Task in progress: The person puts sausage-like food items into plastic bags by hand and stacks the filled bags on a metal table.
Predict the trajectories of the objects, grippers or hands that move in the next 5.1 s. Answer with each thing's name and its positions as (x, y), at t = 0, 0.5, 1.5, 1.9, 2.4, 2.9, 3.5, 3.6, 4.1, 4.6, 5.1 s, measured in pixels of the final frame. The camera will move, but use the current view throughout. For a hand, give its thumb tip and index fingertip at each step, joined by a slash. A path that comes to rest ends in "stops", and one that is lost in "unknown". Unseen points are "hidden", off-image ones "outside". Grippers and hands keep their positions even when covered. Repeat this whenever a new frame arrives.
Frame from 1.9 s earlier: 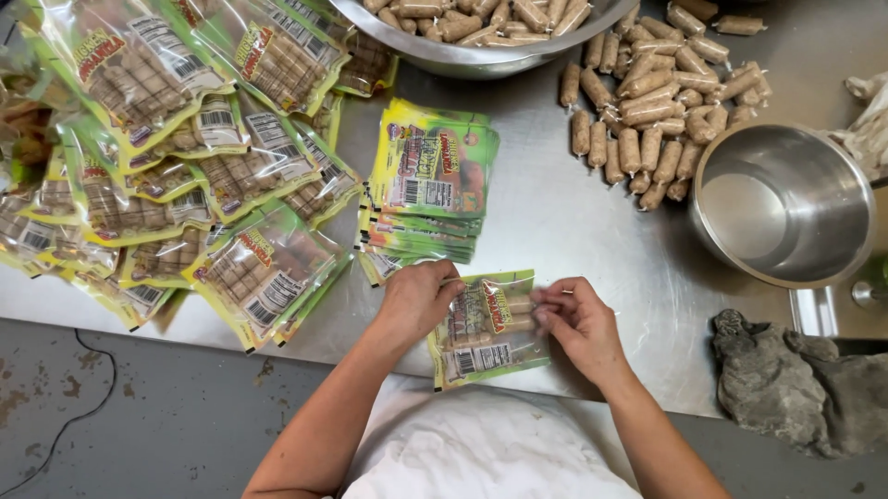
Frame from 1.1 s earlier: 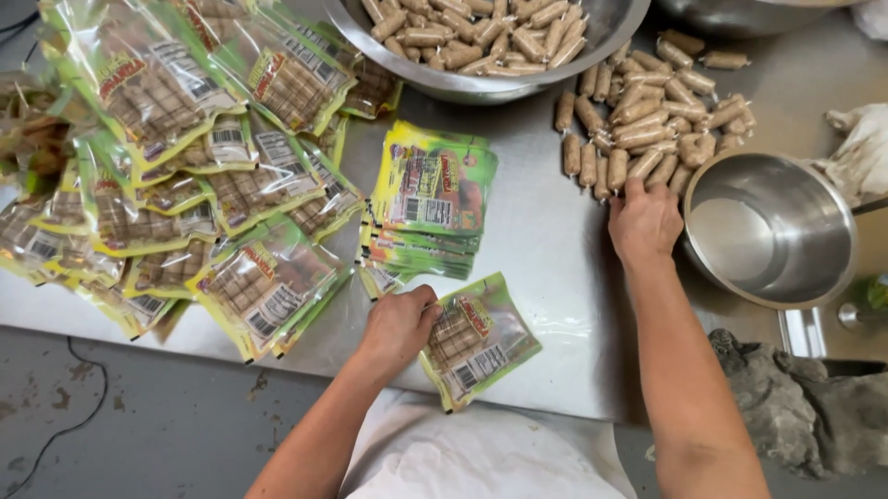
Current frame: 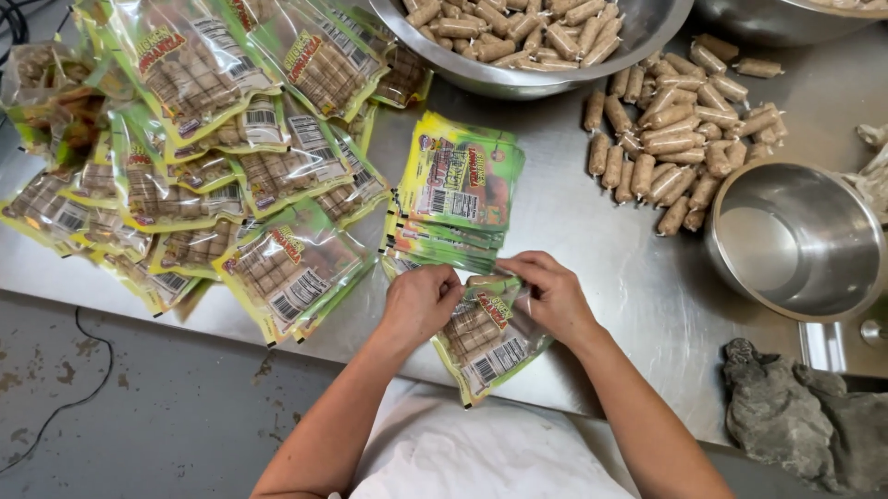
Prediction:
green and yellow plastic bag: (488, 340) (491, 340) (472, 322) (284, 240) stops
green and yellow plastic bag: (461, 177) (461, 177) (461, 177) (461, 177) (462, 174) (457, 177) (490, 314) (488, 314) (496, 311) (505, 338) (487, 338)
pair of wrapped sausages: hidden hidden hidden hidden (640, 170) (604, 239) (591, 349) (593, 347) (544, 341) (496, 327) hidden
left hand: (458, 294)/(454, 295) (459, 295)/(456, 295) (443, 291)/(438, 292) (253, 223)/(235, 188) (451, 235)/(459, 203) (455, 204)/(450, 203) (537, 360)/(524, 341) (534, 358)/(523, 341) (539, 338)/(530, 342) (502, 292)/(493, 287) (466, 292)/(462, 292)
right hand: (507, 292)/(498, 263) (572, 330)/(583, 312) (531, 301)/(544, 232) (583, 284)/(577, 271) (625, 162)/(638, 159) (591, 253)/(618, 209) (596, 358)/(593, 328) (598, 351)/(596, 325) (557, 352)/(564, 326) (505, 360)/(531, 358) (596, 247)/(591, 239)

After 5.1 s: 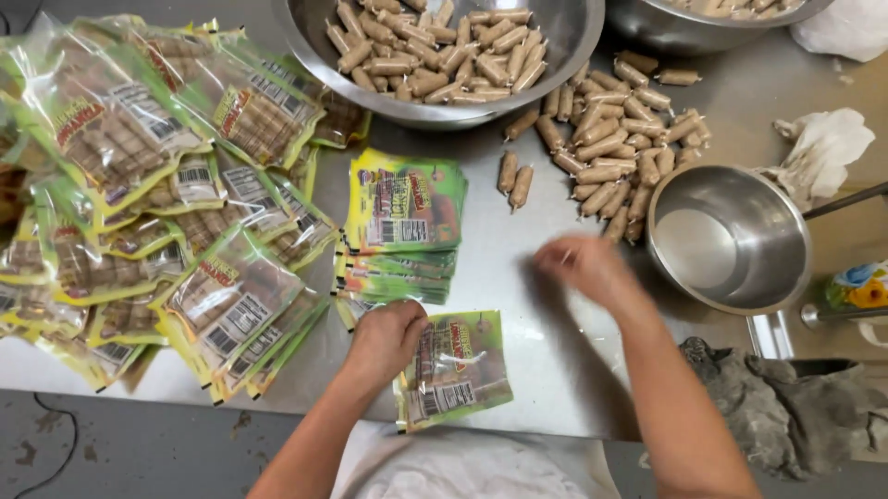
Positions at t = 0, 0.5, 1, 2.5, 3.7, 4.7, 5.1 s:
green and yellow plastic bag: (452, 367) (451, 365) (445, 364) (430, 370) (412, 373) (218, 300) (200, 306)
stack of filled sausage bags: (241, 319) (241, 319) (241, 319) (241, 319) (241, 319) (241, 319) (219, 316)
handful of wrapped sausages: (597, 187) (553, 264) (519, 341) hidden hidden hidden hidden
small wrapped sausage: (520, 186) (520, 186) (520, 186) (520, 186) (403, 336) hidden hidden
left hand: (425, 324)/(422, 324) (419, 325)/(422, 320) (403, 328)/(403, 330) (397, 331)/(397, 334) (378, 337)/(380, 340) (331, 334)/(245, 268) (256, 303)/(260, 300)
right hand: (544, 266)/(539, 258) (568, 282)/(557, 260) (515, 354)/(498, 328) (467, 307)/(458, 279) (405, 363)/(384, 306) (454, 319)/(445, 309) (451, 322)/(443, 314)

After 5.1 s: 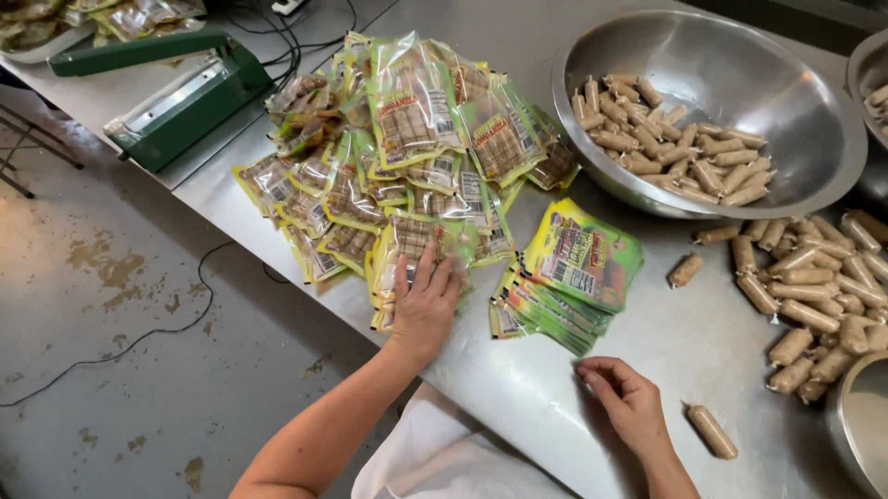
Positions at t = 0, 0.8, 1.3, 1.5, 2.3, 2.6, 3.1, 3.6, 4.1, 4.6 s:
green and yellow plastic bag: (420, 261) outside (339, 36) (342, 45) hidden hidden hidden hidden hidden hidden
green and yellow plastic bag: (583, 256) (583, 256) (583, 256) (583, 256) (583, 256) (584, 256) (581, 260) (566, 394) (559, 402) (559, 402)
stack of empty printed bags: (569, 280) (569, 280) (569, 280) (569, 280) (569, 280) (569, 280) (569, 280) (569, 280) (587, 261) (604, 237)
stack of filled sausage bags: (420, 274) outside (334, 53) (336, 61) (346, 62) stops
small wrapped sausage: (710, 431) (710, 431) (710, 431) (710, 431) (710, 431) (692, 403) (687, 387) (686, 395) (686, 398) (738, 254)
left hand: (455, 278)/(457, 278) outside (354, 62)/(366, 43) (374, 55)/(371, 54) (570, 289)/(571, 283) (555, 302)/(572, 278) (564, 271)/(559, 266) (540, 417)/(536, 424) (539, 280)/(588, 264) (541, 291)/(603, 258)
right hand: (591, 376)/(584, 365) (585, 376)/(578, 368) (581, 377)/(576, 368) (578, 374)/(573, 369) (588, 365)/(583, 358) (699, 398)/(699, 389) (693, 397)/(702, 372) (696, 396)/(702, 381) (694, 400)/(703, 381) (744, 260)/(753, 233)

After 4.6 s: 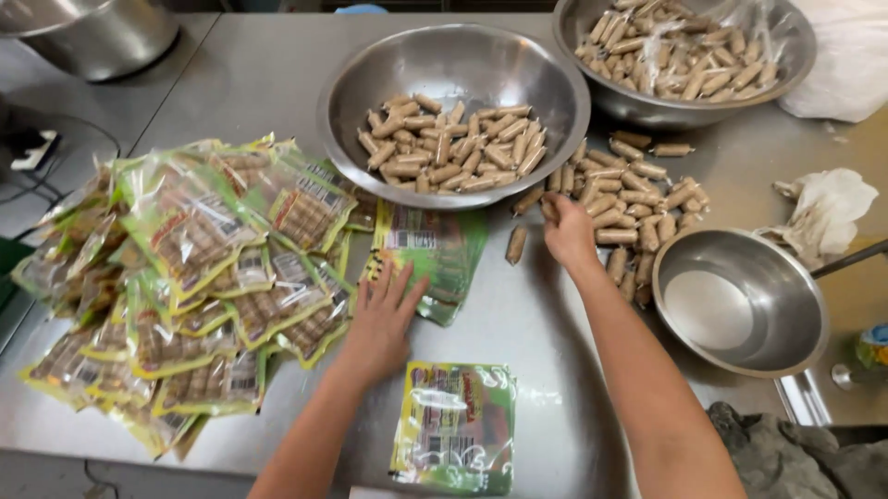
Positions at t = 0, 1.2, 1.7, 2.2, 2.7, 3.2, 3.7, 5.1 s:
green and yellow plastic bag: (455, 427) (451, 414) (454, 417) (453, 421) (452, 416) (463, 413) (487, 417) (536, 440)
small wrapped sausage: (516, 244) (530, 285) (566, 303) stops
pair of wrapped sausages: hidden (513, 288) (552, 349) (554, 413) (514, 449) (526, 440) (525, 430) (521, 440)
left hand: (392, 336)/(428, 280) (479, 418)/(480, 425) (497, 455)/(478, 445) (487, 441)/(480, 439) (499, 440)/(489, 442) (495, 438)/(486, 441) (542, 444)/(537, 445) (522, 393)/(515, 391)
right hand: (549, 218)/(545, 192) (517, 297)/(515, 281) (541, 355)/(561, 332) (543, 419)/(545, 393) (527, 454)/(515, 427) (541, 446)/(537, 420) (530, 429)/(532, 413) (543, 461)/(527, 441)

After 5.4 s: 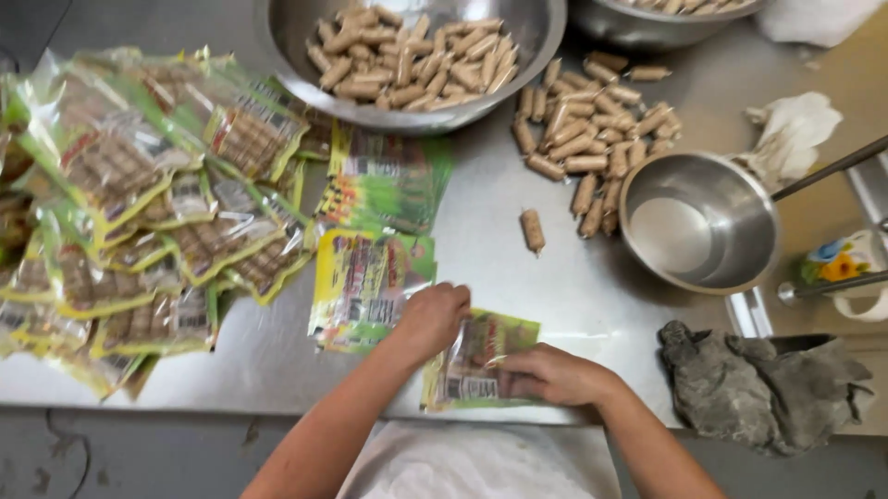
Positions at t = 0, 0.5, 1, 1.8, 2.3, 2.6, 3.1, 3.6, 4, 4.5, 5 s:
green and yellow plastic bag: (480, 360) (479, 345) (479, 345) (480, 355) (474, 348) (475, 346) (469, 362) (475, 371) (475, 373) (470, 373) (469, 376)
pile of loose wrapped sausages: (594, 136) (588, 123) (573, 136) (522, 173) stops
pair of wrapped sausages: hidden hidden hidden (572, 287) (534, 327) (492, 318) hidden hidden hidden hidden hidden
small wrapped sausage: hidden hidden hidden (512, 258) (512, 258) (512, 258) (512, 258) (537, 266) (535, 357) (541, 374) hidden
small wrapped sausage: hidden hidden hidden (529, 268) (529, 268) (529, 268) (529, 268) hidden hidden hidden (510, 342)
left hand: (470, 312)/(461, 313) (475, 272)/(478, 254) (524, 240)/(530, 184) (467, 304)/(466, 306) (446, 302)/(447, 302) (448, 308)/(440, 309) (456, 324)/(453, 323) (464, 347)/(454, 338) (458, 325)/(457, 324) (453, 324)/(453, 324) (448, 321)/(453, 320)
right hand: (506, 392)/(491, 386) (639, 87)/(664, 88) (582, 116)/(601, 122) (574, 288)/(569, 266) (533, 340)/(537, 313) (513, 313)/(505, 292) (501, 376)/(499, 315) (534, 276)/(537, 265) (553, 357)/(557, 346) (557, 385)/(557, 360) (521, 353)/(532, 342)

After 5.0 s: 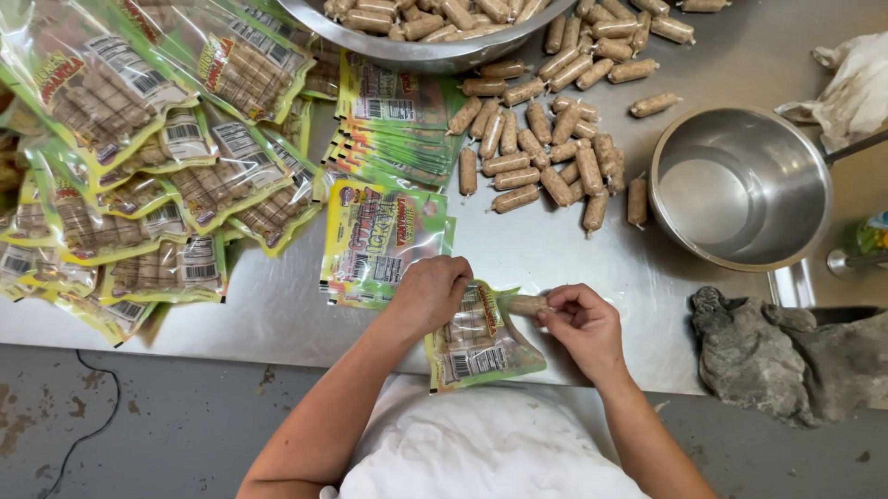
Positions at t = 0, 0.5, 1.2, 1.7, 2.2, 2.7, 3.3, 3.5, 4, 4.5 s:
green and yellow plastic bag: (481, 337) (484, 329) (471, 329) (429, 326) (284, 290) stops
green and yellow plastic bag: (386, 238) (386, 238) (386, 238) (386, 238) (393, 241) (398, 243) (447, 296) (446, 293) (454, 292) (480, 322)
small wrapped sausage: (529, 305) (570, 320) (475, 306) hidden hidden hidden hidden hidden hidden hidden
pair of wrapped sausages: hidden hidden (515, 189) (515, 189) (508, 193) (512, 259) (543, 320) (543, 314) (506, 327) (465, 323)
left hand: (463, 281)/(467, 280) (463, 278)/(462, 282) (467, 273)/(466, 279) (372, 313)/(383, 318) (393, 268)/(386, 263) (422, 261)/(417, 267) (493, 329)/(481, 322) (483, 324)/(479, 325) (483, 332)/(482, 332) (473, 264)/(481, 258)
right hand: (538, 316)/(551, 306) (584, 333)/(591, 312) (494, 310)/(507, 251) (597, 295)/(586, 268) (516, 206)/(503, 184) (518, 280)/(504, 251) (551, 322)/(552, 301) (557, 320)/(558, 294) (521, 333)/(527, 309) (480, 351)/(474, 331)

